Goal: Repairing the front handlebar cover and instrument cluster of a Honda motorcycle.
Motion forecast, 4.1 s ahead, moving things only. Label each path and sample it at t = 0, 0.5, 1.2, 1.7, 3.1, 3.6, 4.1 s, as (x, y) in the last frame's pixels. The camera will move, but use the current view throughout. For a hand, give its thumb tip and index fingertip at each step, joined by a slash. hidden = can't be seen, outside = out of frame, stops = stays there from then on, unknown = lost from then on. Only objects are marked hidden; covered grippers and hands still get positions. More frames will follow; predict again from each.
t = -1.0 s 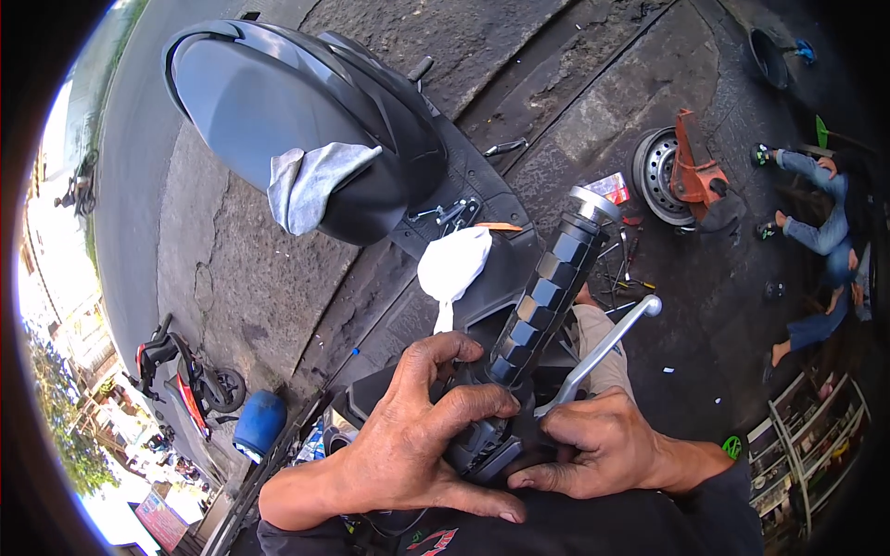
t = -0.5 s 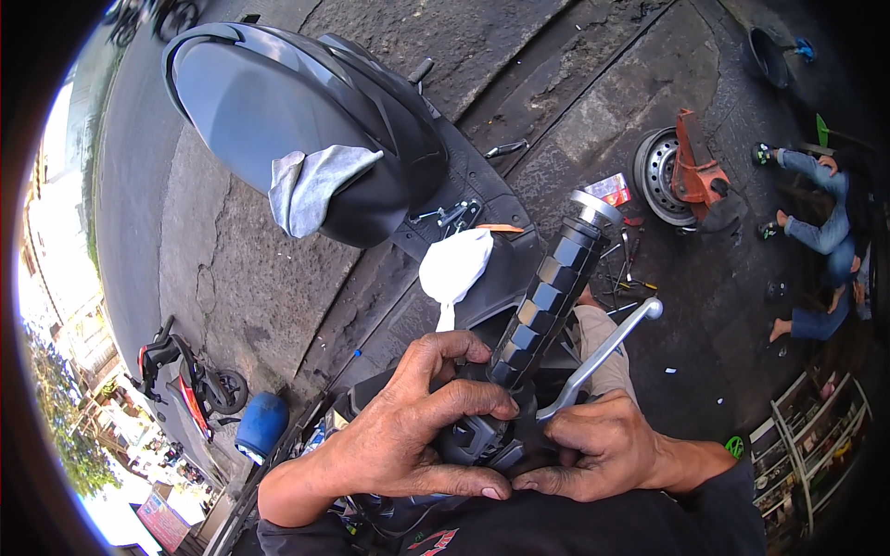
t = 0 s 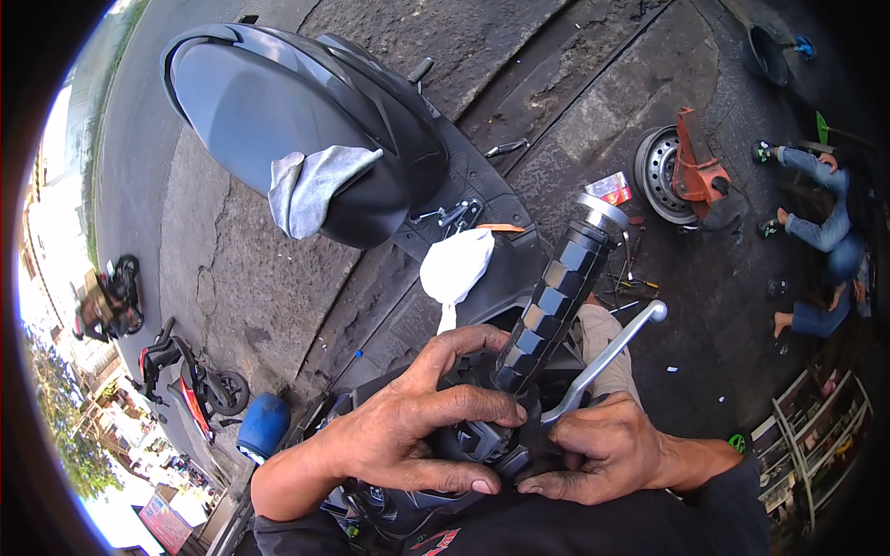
scooter handlebar with grey cover and instrument cluster: (431, 466) (427, 469) (428, 473) (408, 448) (367, 501) (360, 487) (353, 500)
left hand: (492, 498)/(513, 415) (491, 491)/(513, 420) (496, 494)/(514, 418) (524, 493)/(503, 344) (356, 503)/(354, 498) (363, 511)/(364, 485) (357, 522)/(363, 495)
right hand: (529, 491)/(564, 457) (532, 491)/(566, 456) (535, 490)/(563, 456) (532, 469)/(555, 441) (408, 555)/(453, 526) (373, 536)/(427, 519) (327, 480)/(323, 483)

